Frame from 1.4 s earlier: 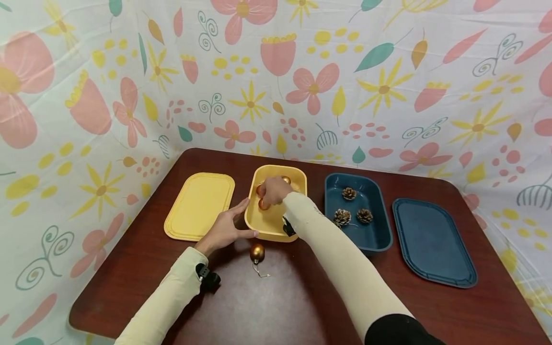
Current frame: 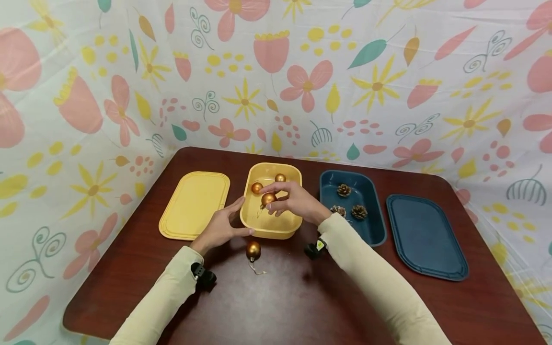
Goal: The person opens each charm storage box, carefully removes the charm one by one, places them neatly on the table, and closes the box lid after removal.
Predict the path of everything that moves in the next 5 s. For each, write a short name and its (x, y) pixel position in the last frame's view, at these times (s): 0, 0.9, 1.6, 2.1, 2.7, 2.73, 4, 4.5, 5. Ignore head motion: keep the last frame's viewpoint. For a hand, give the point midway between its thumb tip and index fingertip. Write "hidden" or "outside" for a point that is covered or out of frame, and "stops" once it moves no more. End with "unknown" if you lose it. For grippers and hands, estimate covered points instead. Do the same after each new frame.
copper ball ornament: (268, 199) (269, 237) (268, 251) stops
right hand: (271, 201) (277, 238) (277, 252) stops

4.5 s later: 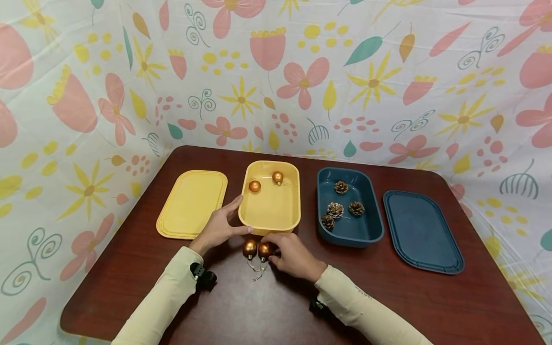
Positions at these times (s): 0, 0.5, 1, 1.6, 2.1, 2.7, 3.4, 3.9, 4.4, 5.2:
copper ball ornament: (254, 186) (254, 186) (254, 186) (254, 186) (254, 186) (254, 186) (254, 187) (254, 186) (261, 175) (274, 184)
right hand: (273, 250) (276, 249) (280, 248) (282, 237) (273, 193) (267, 176) (263, 186) (262, 186) (267, 176) (280, 186)

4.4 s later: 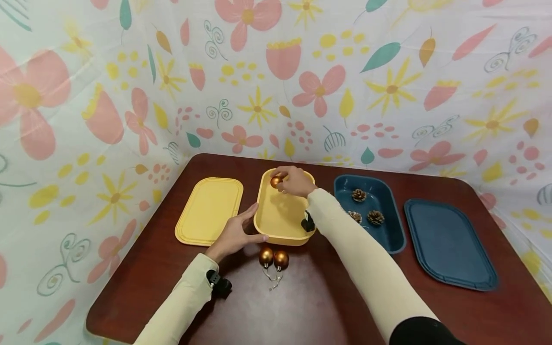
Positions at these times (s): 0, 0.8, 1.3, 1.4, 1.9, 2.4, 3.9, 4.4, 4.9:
copper ball ornament: (276, 182) (289, 192) (297, 214) (297, 218) (298, 243) (299, 255) (295, 260) stops
right hand: (282, 183) (294, 194) (300, 218) (301, 221) (306, 247) (307, 258) (304, 262) (302, 263) (309, 254)

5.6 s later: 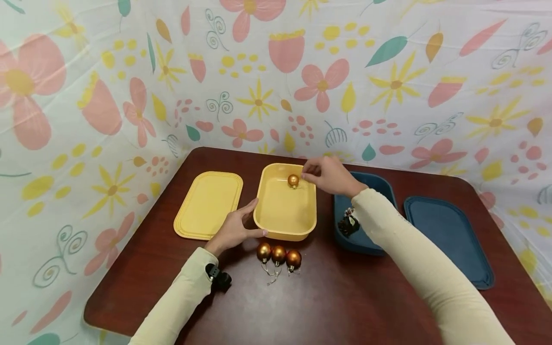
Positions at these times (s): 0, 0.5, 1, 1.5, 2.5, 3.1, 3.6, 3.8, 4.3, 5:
gold ball ornament: (293, 180) (293, 180) (291, 182) (290, 181) (288, 179) (294, 179) (294, 181) (294, 183) (296, 188) (303, 194)
right hand: (309, 177) (302, 169) (300, 175) (302, 180) (296, 181) (300, 181) (301, 183) (301, 184) (302, 190) (308, 197)

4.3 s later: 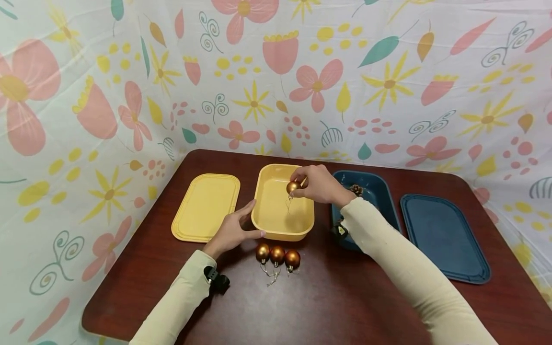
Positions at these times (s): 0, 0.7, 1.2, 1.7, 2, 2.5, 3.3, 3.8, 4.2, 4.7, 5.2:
gold ball ornament: (292, 188) (299, 194) (307, 205) (313, 219) (314, 234) (310, 247) (308, 256) stops
right hand: (299, 190) (304, 197) (313, 209) (320, 222) (321, 237) (316, 249) (316, 259) stops

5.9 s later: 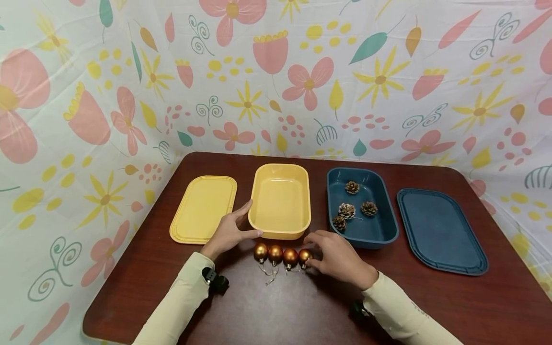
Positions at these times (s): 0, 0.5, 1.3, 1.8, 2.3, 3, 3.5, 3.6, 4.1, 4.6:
small pine cone: (339, 223) (339, 223) (339, 223) (339, 223) (339, 223) (341, 222) (345, 218) (345, 218) (353, 218) (357, 215)
right hand: (314, 254) (328, 240) (361, 214) (356, 219) (352, 220) (348, 224) (353, 221) (354, 220) (363, 218) (367, 214)

